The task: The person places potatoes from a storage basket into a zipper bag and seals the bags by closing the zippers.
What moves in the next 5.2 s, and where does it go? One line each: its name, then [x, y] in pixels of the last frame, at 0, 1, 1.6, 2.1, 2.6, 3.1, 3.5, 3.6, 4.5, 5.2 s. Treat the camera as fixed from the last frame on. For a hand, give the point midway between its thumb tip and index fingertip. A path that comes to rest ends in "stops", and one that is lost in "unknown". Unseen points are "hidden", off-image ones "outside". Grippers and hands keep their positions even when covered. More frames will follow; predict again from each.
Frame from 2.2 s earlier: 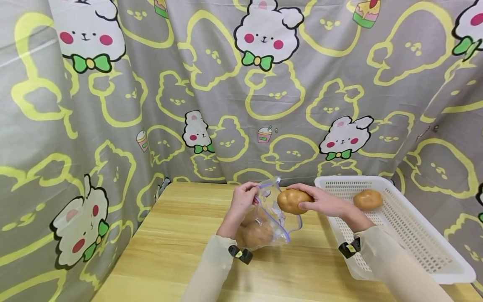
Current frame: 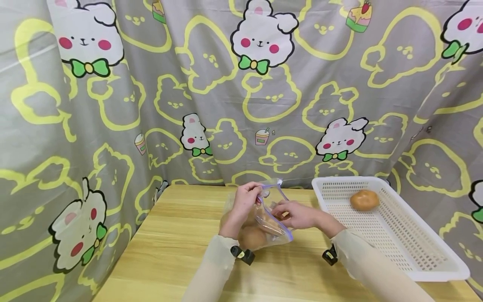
brown potato: [364, 200] [364, 200] [364, 200] [364, 200] [364, 200] [364, 200] [362, 199] [362, 200] [357, 204] [347, 210]
right hand: [275, 223] [273, 226] [273, 224] [288, 210] [324, 191] [345, 188] [357, 192] [358, 193] [356, 199] [345, 206]

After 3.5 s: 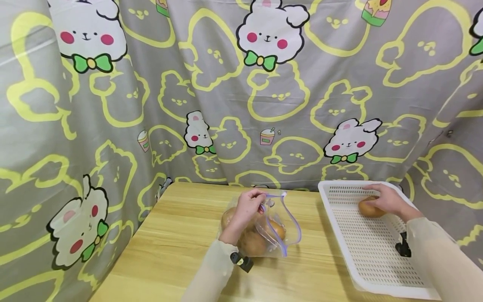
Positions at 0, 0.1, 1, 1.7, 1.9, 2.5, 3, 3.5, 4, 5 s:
brown potato: [372, 207] [372, 208] [366, 212] [355, 217] [356, 219] [354, 219] [350, 214] [348, 209] [334, 209] [303, 216]
right hand: [366, 197] [367, 199] [365, 205] [352, 212] [350, 216] [350, 220] [345, 213] [345, 210] [330, 210] [303, 215]

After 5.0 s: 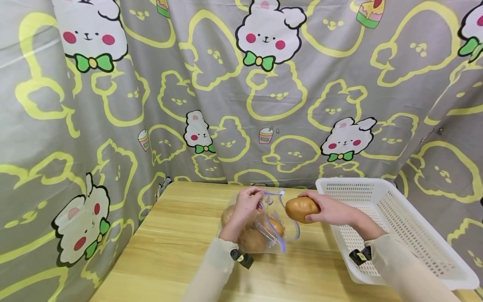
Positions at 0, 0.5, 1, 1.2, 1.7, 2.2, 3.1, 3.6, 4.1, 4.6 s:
clear zipper bag with purple seal: [258, 223] [257, 224] [256, 224] [256, 223] [256, 222] [257, 223] [255, 221] [256, 217] [257, 216] [262, 209]
brown potato: [302, 210] [285, 219] [278, 221] [276, 221] [270, 217] [263, 218] hidden hidden hidden hidden
left hand: [265, 194] [264, 194] [265, 194] [265, 194] [265, 193] [265, 192] [262, 189] [254, 183] [246, 179] [238, 176]
right hand: [302, 211] [283, 217] [276, 220] [276, 221] [269, 221] [266, 219] [279, 230] [279, 234] [288, 206] [295, 188]

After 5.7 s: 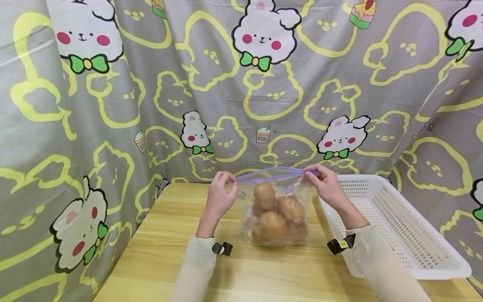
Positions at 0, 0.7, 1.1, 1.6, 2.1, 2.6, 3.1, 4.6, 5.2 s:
left hand: [235, 184] [233, 177] [235, 182] [239, 180] [245, 179] [247, 179] [249, 182] [242, 184] [238, 185]
right hand: [307, 173] [312, 169] [318, 168] [301, 172] [260, 181] [252, 182] [251, 185] [272, 186] [295, 184]

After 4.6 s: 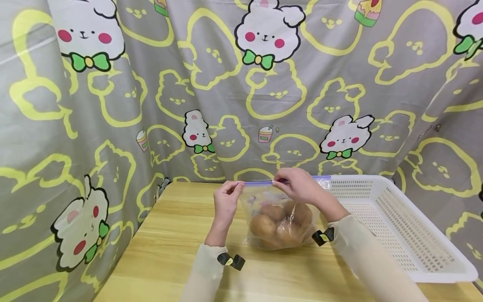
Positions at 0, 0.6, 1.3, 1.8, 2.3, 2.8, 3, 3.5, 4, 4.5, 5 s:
clear zipper bag with purple seal: [281, 213] [281, 215] [281, 215] [281, 215] [280, 216] [274, 225] [270, 228] [267, 224] [264, 223] [264, 222] [259, 220]
left hand: [244, 184] [240, 186] [238, 187] [236, 186] [246, 197] [236, 199] [233, 196] [233, 192] [231, 200] [237, 199] [229, 197]
right hand: [275, 186] [298, 185] [319, 185] [326, 184] [327, 193] [321, 199] [314, 195] [304, 186] [298, 187] [291, 192] [285, 195]

